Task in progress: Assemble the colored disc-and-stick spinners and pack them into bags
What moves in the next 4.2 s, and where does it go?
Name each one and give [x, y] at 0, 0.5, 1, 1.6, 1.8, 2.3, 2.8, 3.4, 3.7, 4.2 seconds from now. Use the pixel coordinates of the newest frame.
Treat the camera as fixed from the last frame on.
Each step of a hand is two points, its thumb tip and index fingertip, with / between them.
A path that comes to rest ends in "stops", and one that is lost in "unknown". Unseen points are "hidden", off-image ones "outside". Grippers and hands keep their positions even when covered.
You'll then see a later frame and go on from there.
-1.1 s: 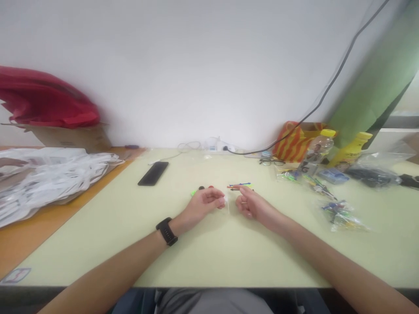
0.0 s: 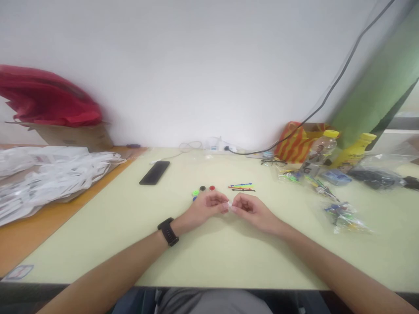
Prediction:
white spinner: [230, 205] [228, 200] [230, 205] [229, 203] [229, 203] [231, 204] [243, 204] [279, 184] [280, 186] [280, 191]
red disc: [212, 188] [212, 188] [212, 188] [212, 188] [212, 188] [212, 188] [212, 188] [211, 189] [217, 195] [226, 203]
left hand: [231, 207]/[230, 205] [227, 200]/[226, 199] [231, 207]/[231, 206] [229, 204]/[229, 203] [229, 203]/[228, 203] [232, 210]/[232, 206] [228, 206]/[228, 200] [211, 193]/[216, 190] [218, 196]/[223, 197] [226, 208]/[231, 201]
right hand: [232, 207]/[236, 212] [244, 191]/[260, 217] [232, 207]/[235, 212] [240, 198]/[235, 205] [241, 195]/[257, 212] [232, 208]/[237, 215] [242, 203]/[252, 210] [280, 190]/[285, 191] [259, 186]/[259, 179] [249, 198]/[246, 191]

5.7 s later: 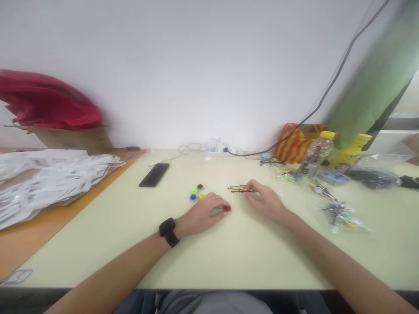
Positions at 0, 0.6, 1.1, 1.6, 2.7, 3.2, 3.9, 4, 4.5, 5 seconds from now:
red arrow stick: [238, 190] [238, 195] [239, 191] [227, 200] [236, 205] [237, 205] [236, 205] [236, 205] [234, 203] [232, 199]
left hand: [228, 213]/[234, 211] [230, 216]/[236, 212] [230, 215]/[235, 209] [227, 204]/[231, 203] [229, 204]/[229, 215] [229, 204]/[229, 214] [228, 203]/[229, 213] [227, 203]/[228, 212] [225, 202]/[224, 209] [223, 198]/[222, 206]
right hand: [248, 195]/[247, 192] [245, 193]/[242, 197] [246, 191]/[243, 193] [237, 201]/[233, 204] [235, 206]/[228, 201] [236, 206]/[229, 200] [241, 197]/[235, 194] [245, 196]/[240, 197] [245, 197]/[242, 201] [250, 202]/[255, 208]

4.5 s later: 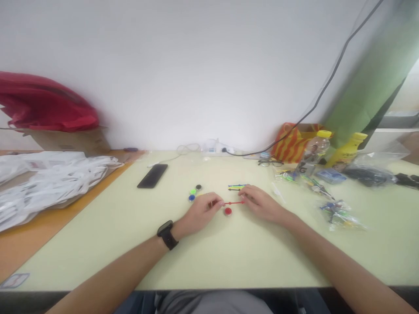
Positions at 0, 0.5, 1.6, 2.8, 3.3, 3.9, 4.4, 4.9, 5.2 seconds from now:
left hand: [223, 202]/[222, 209] [221, 198]/[220, 206] [224, 211]/[228, 212] [227, 218]/[231, 215] [222, 205]/[226, 196] [222, 183]/[225, 181] [216, 115]/[235, 134] [223, 120]/[231, 146] [219, 123]/[234, 148]
right hand: [243, 197]/[240, 201] [248, 202]/[253, 207] [237, 208]/[233, 213] [236, 213]/[232, 215] [243, 192]/[260, 219] [241, 182]/[246, 196] [228, 129]/[222, 159] [224, 136]/[206, 149] [237, 126]/[229, 155]

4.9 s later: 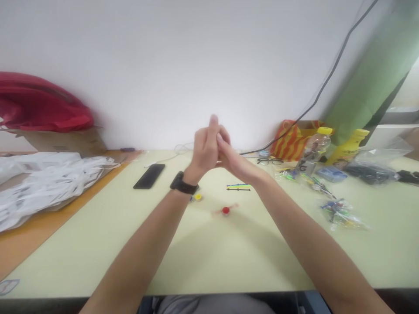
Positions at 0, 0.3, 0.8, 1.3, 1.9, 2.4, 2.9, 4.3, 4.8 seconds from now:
red disc: [226, 210] [226, 210] [226, 210] [226, 210] [226, 210] [224, 210] [240, 207] hidden hidden
red arrow stick: [226, 209] [226, 209] [226, 209] [226, 209] [226, 209] [226, 212] [243, 208] hidden hidden
left hand: [215, 117]/[226, 145] [212, 120]/[229, 147] [213, 119]/[225, 147] [214, 131]/[224, 160] unknown
right hand: [217, 134]/[199, 149] [230, 123]/[224, 155] [210, 143]/[217, 159] [228, 127]/[227, 162] [208, 138]/[216, 151] [223, 211]/[220, 206] [243, 210]/[240, 208] [243, 194]/[239, 192] [241, 195]/[239, 193]

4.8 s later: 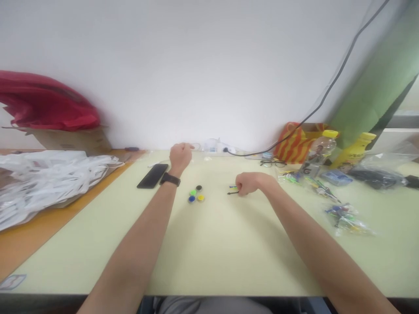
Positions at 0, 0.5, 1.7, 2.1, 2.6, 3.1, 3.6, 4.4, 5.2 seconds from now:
black arrow stick: [237, 193] [236, 192] [246, 182] [248, 203] [245, 201] [240, 197] [235, 202] [230, 204] [233, 202]
black disc: [198, 188] [198, 188] [227, 183] [228, 208] [229, 204] [228, 202] [229, 202] [228, 204] [231, 201]
left hand: [188, 145]/[194, 151] [191, 150]/[194, 158] [232, 190]/[233, 185] [220, 195]/[234, 207] [232, 209]/[233, 204] [233, 209]/[232, 202] [235, 207]/[235, 203] [233, 207]/[230, 206] [231, 203]/[230, 199]
right hand: [245, 196]/[243, 194] [244, 193]/[239, 191] [245, 184]/[243, 186] [245, 205]/[245, 208] [245, 206]/[242, 208] [241, 199]/[239, 201] [237, 205]/[233, 205] [237, 204]/[236, 208] [246, 198]/[242, 197]

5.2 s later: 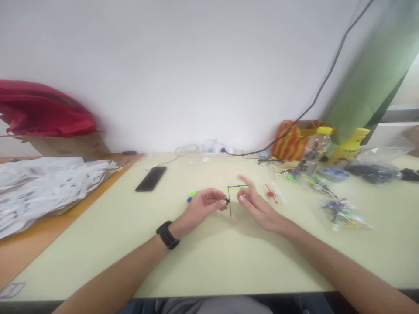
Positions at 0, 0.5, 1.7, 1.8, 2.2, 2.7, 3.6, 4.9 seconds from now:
right hand: [241, 197]/[237, 197] [232, 206]/[238, 212] [237, 200]/[246, 215] [234, 203]/[241, 211] [231, 207]/[234, 209] [240, 194]/[239, 206] [232, 204]/[238, 209] [236, 201]/[235, 202]

